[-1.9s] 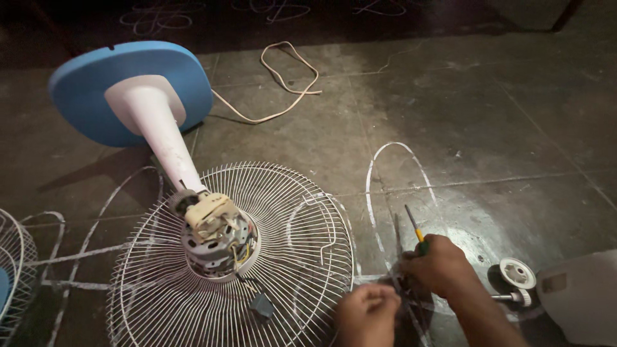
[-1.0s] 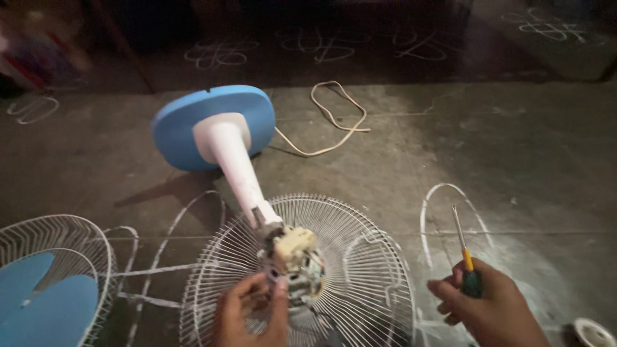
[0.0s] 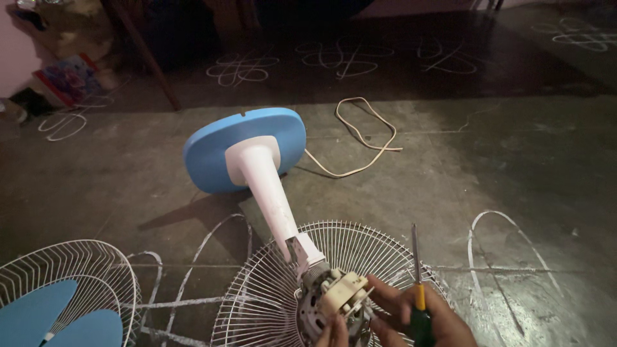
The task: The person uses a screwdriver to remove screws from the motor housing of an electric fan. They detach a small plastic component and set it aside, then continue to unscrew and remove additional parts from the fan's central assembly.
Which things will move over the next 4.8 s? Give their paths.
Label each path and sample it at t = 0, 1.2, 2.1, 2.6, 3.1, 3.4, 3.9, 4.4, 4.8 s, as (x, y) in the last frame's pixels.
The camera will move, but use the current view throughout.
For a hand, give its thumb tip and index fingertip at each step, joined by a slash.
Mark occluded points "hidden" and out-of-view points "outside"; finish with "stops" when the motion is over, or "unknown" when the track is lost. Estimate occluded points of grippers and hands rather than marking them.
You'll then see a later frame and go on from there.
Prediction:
green and yellow screwdriver: (419, 297) (460, 298) outside outside outside outside outside outside outside
cream plastic gearbox cover with gear and shaft: (351, 292) (393, 334) outside outside outside outside outside outside outside
left hand: (348, 331)/(341, 322) outside outside outside outside outside outside outside outside
right hand: (381, 314)/(401, 312) outside/(423, 313) outside outside outside outside outside outside outside

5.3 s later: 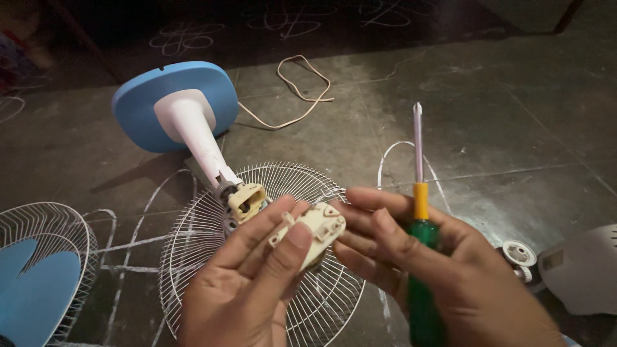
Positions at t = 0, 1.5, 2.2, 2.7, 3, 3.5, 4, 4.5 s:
green and yellow screwdriver: (421, 214) (430, 216) (424, 204) (445, 184) (432, 190) (356, 234) (367, 241) (364, 237)
cream plastic gearbox cover with gear and shaft: (310, 234) (403, 239) (392, 232) stops
left hand: (295, 238)/(290, 211) (390, 248)/(385, 243) (383, 250)/(381, 224) (288, 247)/(269, 224) (248, 225)/(222, 199) (254, 221)/(232, 210) (254, 222)/(236, 219) (252, 225)/(234, 207)
right hand: (383, 215)/(361, 208) (413, 226)/(407, 223) (406, 212)/(405, 212) (425, 188)/(422, 189) (412, 190)/(411, 203) (343, 229)/(350, 242) (351, 236)/(357, 240) (344, 238)/(349, 237)

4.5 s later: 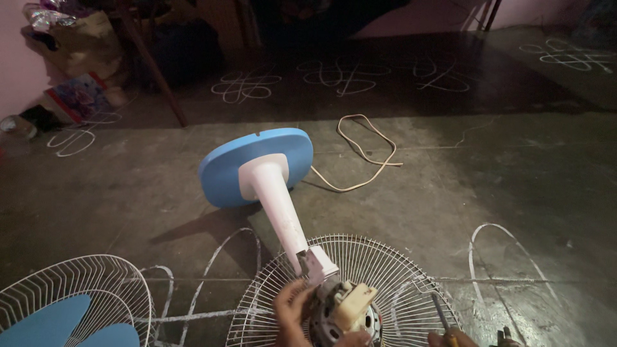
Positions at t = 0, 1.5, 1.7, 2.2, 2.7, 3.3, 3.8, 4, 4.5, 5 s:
green and yellow screwdriver: (448, 331) (422, 334) (435, 322) (445, 329) (443, 326) (448, 329) (441, 328) (438, 325) stops
left hand: (342, 322)/(313, 289) (385, 318)/(316, 310) (397, 328)/(324, 303) (327, 324)/(322, 301) (329, 319)/(327, 296) (332, 321)/(330, 299) (325, 317)/(322, 295) (325, 311)/(320, 290) (344, 310)/(326, 268) (342, 300)/(327, 278)
right hand: (422, 327)/(427, 326) (427, 340)/(418, 316) outside/(432, 304) outside/(431, 309) outside/(431, 304) outside/(431, 306) outside/(429, 306) outside/(423, 304) outside/(426, 304) outside/(428, 307)

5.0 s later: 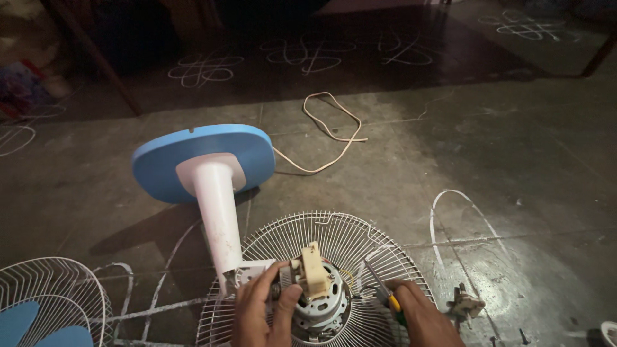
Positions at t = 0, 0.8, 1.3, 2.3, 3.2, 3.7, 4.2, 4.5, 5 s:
green and yellow screwdriver: (393, 303) (391, 303) (394, 301) (399, 311) outside outside outside (310, 346) outside
table fan body with blue base, motor and rear grille: (304, 281) (303, 285) (303, 285) (294, 298) (264, 332) (262, 339) (260, 341) (256, 344) (262, 341)
left hand: (296, 288)/(283, 267) (305, 302)/(285, 262) (295, 302)/(287, 260) (322, 337)/(263, 257) outside/(241, 301) outside/(242, 304) outside/(245, 309) outside/(250, 312) outside/(242, 306)
right hand: (394, 329)/(387, 284) outside/(382, 284) outside/(379, 282) outside/(393, 292) outside outside outside outside outside

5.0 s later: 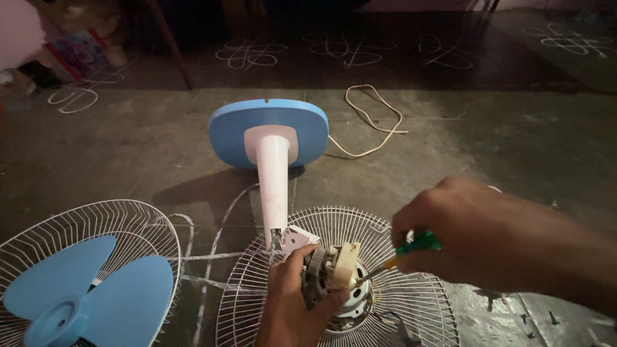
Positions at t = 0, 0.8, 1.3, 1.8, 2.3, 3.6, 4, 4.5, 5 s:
green and yellow screwdriver: (392, 261) (379, 263) (371, 263) (369, 273) (371, 269) hidden hidden (365, 267) (368, 270)
left hand: (345, 293)/(310, 244) (340, 297)/(311, 251) (341, 293)/(313, 247) (340, 292)/(308, 244) (345, 292)/(316, 247) (337, 298)/(321, 257) (336, 302)/(319, 261) stops
right hand: (396, 269)/(411, 269) (382, 255)/(392, 241) (370, 239)/(387, 230) (370, 249)/(385, 236) (373, 268)/(384, 242) (362, 267)/(366, 247) (351, 263)/(384, 235) (359, 251)/(372, 238) (364, 278)/(356, 247)

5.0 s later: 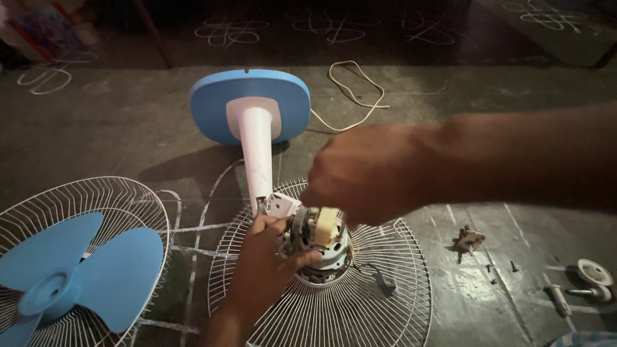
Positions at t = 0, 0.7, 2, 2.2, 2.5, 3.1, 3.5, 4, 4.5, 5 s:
green and yellow screwdriver: (342, 225) (346, 228) (346, 214) (345, 215) (344, 212) (351, 208) (344, 209) stops
right hand: (337, 231)/(331, 205) (344, 213)/(354, 197) (328, 203)/(346, 189) (330, 205)/(348, 200) (345, 204)/(346, 201) (327, 191)/(373, 185) (344, 206)/(348, 182) (339, 212)/(362, 198) (342, 195)/(332, 196) (350, 203)/(345, 197)

